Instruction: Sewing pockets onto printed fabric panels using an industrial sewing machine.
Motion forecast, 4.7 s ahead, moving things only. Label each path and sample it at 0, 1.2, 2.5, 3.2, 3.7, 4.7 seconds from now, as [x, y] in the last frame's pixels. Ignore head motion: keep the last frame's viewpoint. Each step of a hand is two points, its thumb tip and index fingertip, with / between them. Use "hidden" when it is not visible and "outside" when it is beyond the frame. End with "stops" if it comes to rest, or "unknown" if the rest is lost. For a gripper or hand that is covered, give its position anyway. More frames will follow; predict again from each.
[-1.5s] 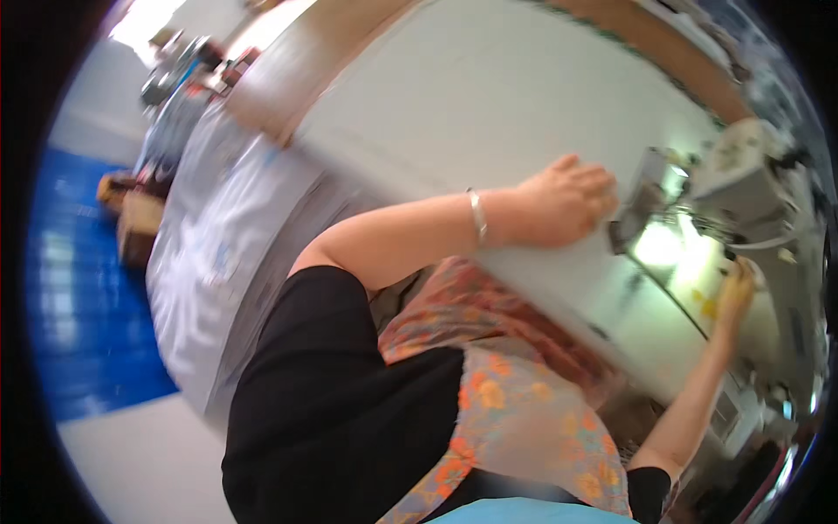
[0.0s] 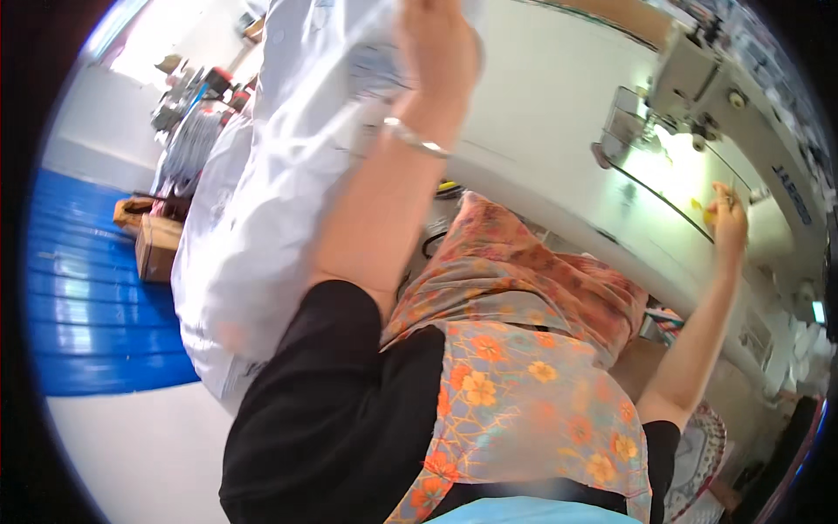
white puppy-print fabric panel: [301, 151] [540, 175] [588, 188] [573, 171] [567, 154] [563, 156]
left hand: outside [574, 134]/[583, 112] [392, 69]/[386, 54] [399, 68]/[394, 53] [402, 70]/[397, 56] [633, 74]/[626, 56]
right hand: [720, 188]/[712, 187] [659, 291]/[655, 273] [686, 343]/[694, 328] [692, 343]/[697, 332] [698, 347]/[697, 337] [701, 357]/[697, 346]

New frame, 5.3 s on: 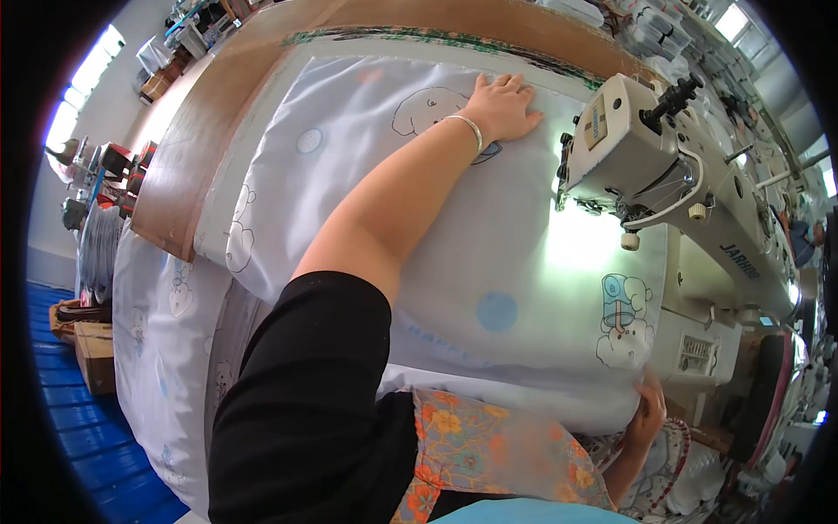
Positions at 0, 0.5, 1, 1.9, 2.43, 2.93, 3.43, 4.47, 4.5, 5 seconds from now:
white puppy-print fabric panel: [465, 255] [465, 247] [462, 251] [482, 313] [454, 260] [437, 299] stops
white pocket piece with gray trim: [650, 468] [650, 468] [650, 468] [650, 468] [631, 463] [612, 376] [432, 396] [466, 455] [466, 452] [440, 256]
dark thread snips: hidden hidden hidden hidden hidden [584, 388] [480, 372] [563, 346] [563, 345] [570, 197]
left hand: [538, 113]/[528, 87] [471, 74]/[466, 50] [257, 204]/[241, 186] [322, 221]/[319, 199] [314, 214]/[316, 188] [467, 395]/[496, 383] [527, 263]/[526, 246] [511, 335]/[517, 325] [506, 335]/[512, 324] [523, 232]/[526, 217]
right hand: [646, 392]/[637, 387] [643, 390]/[636, 381] [634, 383]/[635, 377] [577, 407]/[576, 405] [597, 447]/[598, 451] [576, 388]/[580, 375] [470, 369]/[463, 359] [534, 336]/[537, 334] [534, 335]/[538, 334] [553, 206]/[560, 209]

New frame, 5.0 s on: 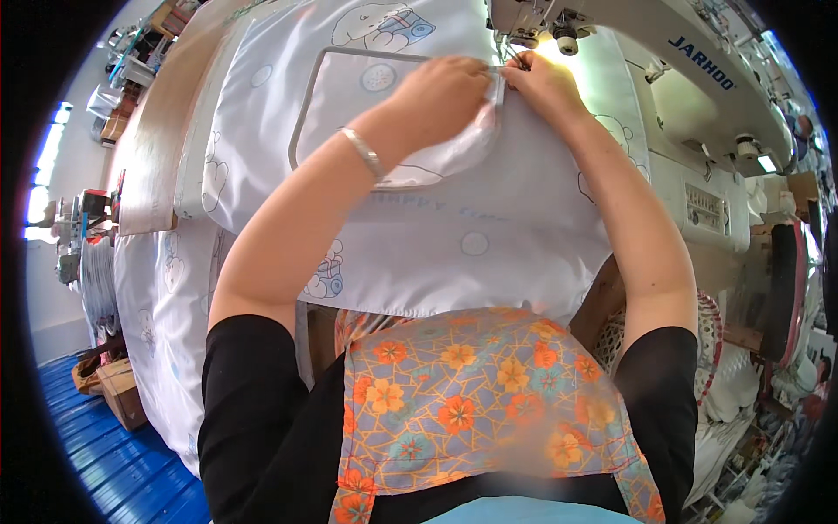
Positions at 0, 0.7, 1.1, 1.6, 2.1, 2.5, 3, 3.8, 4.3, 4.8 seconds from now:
white puppy-print fabric panel: [426, 196] [444, 206] [440, 203] [428, 203] [422, 174] [412, 181] [439, 174] [437, 196] [436, 190] [444, 159]
white pocket piece with gray trim: [386, 115] [413, 97] [408, 100] [426, 107] [406, 95] [383, 113] [408, 92] [414, 100] [424, 97] [418, 64]
dark thread snips: [517, 60] [522, 101] [512, 137] [507, 148] [511, 126] [516, 170] [514, 173] [637, 256] [619, 288] [632, 298]
left hand: [473, 93]/[475, 81] [499, 102]/[496, 76] [494, 96]/[497, 82] [226, 201]/[217, 194] [224, 201]/[202, 189] [332, 162]/[351, 140] [416, 132]/[421, 110] [486, 145]/[503, 125] [488, 137]/[501, 121] [487, 99]/[497, 88]
right hand: [502, 71]/[512, 75] [529, 103]/[514, 83] [523, 141]/[507, 117] [523, 146]/[506, 122] [521, 124]/[506, 105] [522, 165]/[504, 144] [520, 167]/[506, 148] [619, 232]/[628, 217] [594, 283]/[600, 272] [609, 299]/[613, 290]

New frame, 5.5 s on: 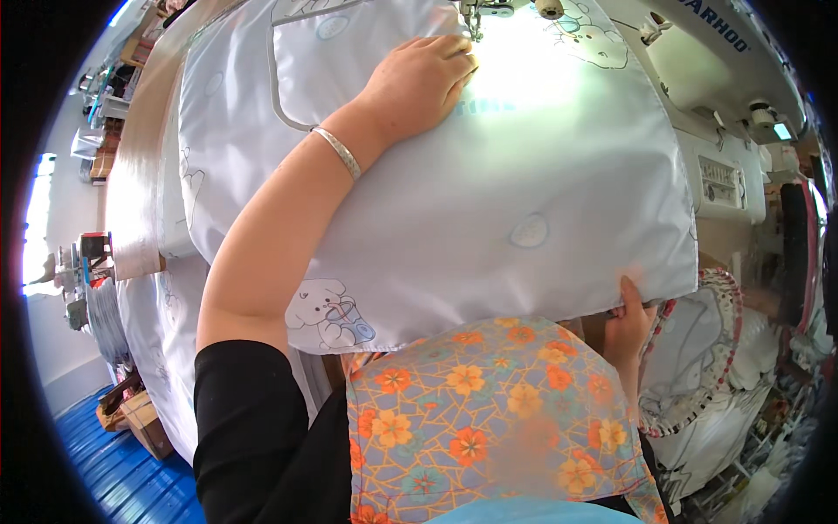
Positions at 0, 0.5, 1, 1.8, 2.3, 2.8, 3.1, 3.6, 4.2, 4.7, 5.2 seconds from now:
white puppy-print fabric panel: [439, 151] [439, 137] [438, 128] [439, 134] [443, 131] [450, 151] [447, 161] [445, 169] [445, 135] [438, 134] [448, 153]
white pocket piece with gray trim: [367, 59] [361, 53] [354, 52] [347, 62] [353, 58] [375, 65] [378, 82] [379, 86] [406, 92] [409, 90] [386, 70]
dark thread snips: [615, 313] [642, 290] [668, 265] [690, 206] [621, 280] [714, 184] [705, 223] [685, 255] [680, 263] [685, 285] hidden
left hand: [463, 75]/[473, 61] [453, 63]/[467, 51] [458, 64]/[470, 55] [457, 71]/[464, 55] [457, 73]/[465, 57] [475, 73]/[468, 54] [482, 98]/[475, 67] [486, 106]/[477, 70] [455, 42]/[452, 34] [467, 34]/[455, 4] [489, 99]/[481, 70]
right hand: [624, 278]/[634, 267] [645, 261]/[657, 246] [646, 240]/[672, 222] [673, 198]/[690, 172] [602, 265]/[617, 237] [694, 180]/[694, 161] [686, 224]/[689, 188] [670, 238]/[691, 213] [669, 253]/[685, 238] [673, 282]/[675, 267] [640, 293]/[651, 278]

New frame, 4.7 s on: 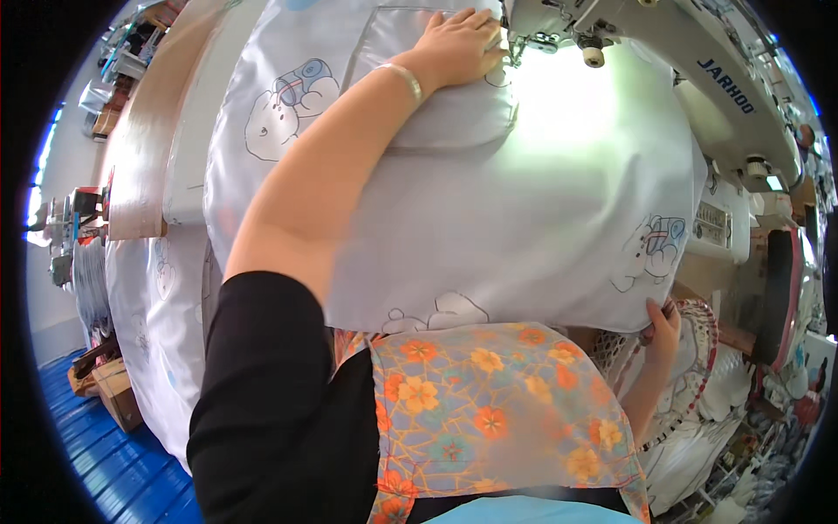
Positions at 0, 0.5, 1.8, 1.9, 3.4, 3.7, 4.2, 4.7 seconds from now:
white puppy-print fabric panel: [458, 144] [466, 164] [488, 139] [489, 143] [513, 136] [509, 136] [478, 120] [465, 140]
white pocket piece with gray trim: [439, 98] [426, 77] [426, 51] [424, 48] [425, 38] [420, 39] [411, 21] [393, 43]
dark thread snips: [665, 312] hidden [616, 317] [616, 317] [682, 235] [683, 200] [644, 263] [600, 261]
left hand: [503, 56]/[496, 25] [515, 121]/[511, 93] [496, 103]/[501, 89] [494, 103]/[499, 90] [514, 112]/[505, 88] [508, 105]/[502, 87] [476, 66]/[496, 69] [485, 91]/[505, 75]
right hand: [654, 308]/[658, 295] [623, 315]/[634, 302] [633, 283]/[643, 273] [633, 283]/[643, 274] [662, 220]/[683, 203] [666, 197]/[688, 174] [634, 240]/[648, 213] [573, 247]/[567, 237]

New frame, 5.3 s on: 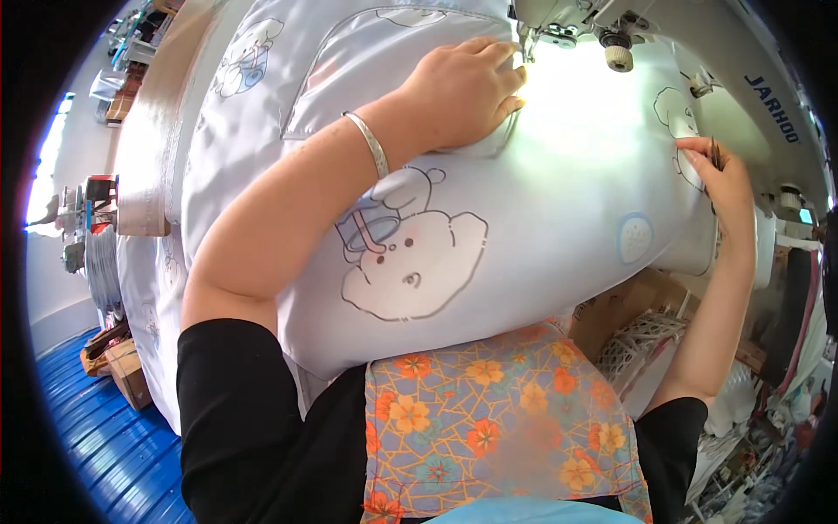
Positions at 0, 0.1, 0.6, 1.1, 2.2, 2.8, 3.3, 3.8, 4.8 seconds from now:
white puppy-print fabric panel: [458, 157] [463, 159] [430, 160] [440, 160] [435, 164] [430, 132] [424, 155] [454, 168] [411, 95]
white pocket piece with gray trim: [399, 72] [395, 75] [417, 84] [425, 82] [416, 84] [410, 48] [402, 50] [413, 46] [408, 17]
dark thread snips: [715, 155] [708, 148] [522, 154] [533, 175] [529, 176] [545, 134] [545, 134] [547, 133] [585, 101]
left hand: [517, 103]/[517, 74] [519, 100]/[522, 70] [421, 94]/[416, 49] [415, 53]/[395, 15] [287, 142]/[306, 121] [298, 112]/[314, 94] [490, 104]/[499, 81] [503, 110]/[517, 90] [506, 82]/[518, 64]
right hand: [688, 150]/[679, 142] [684, 146]/[678, 139] [538, 146]/[517, 133] [539, 166]/[524, 148] [545, 165]/[532, 155] [546, 125]/[533, 109] [548, 126]/[534, 110] [552, 130]/[534, 104] [588, 101]/[574, 79]

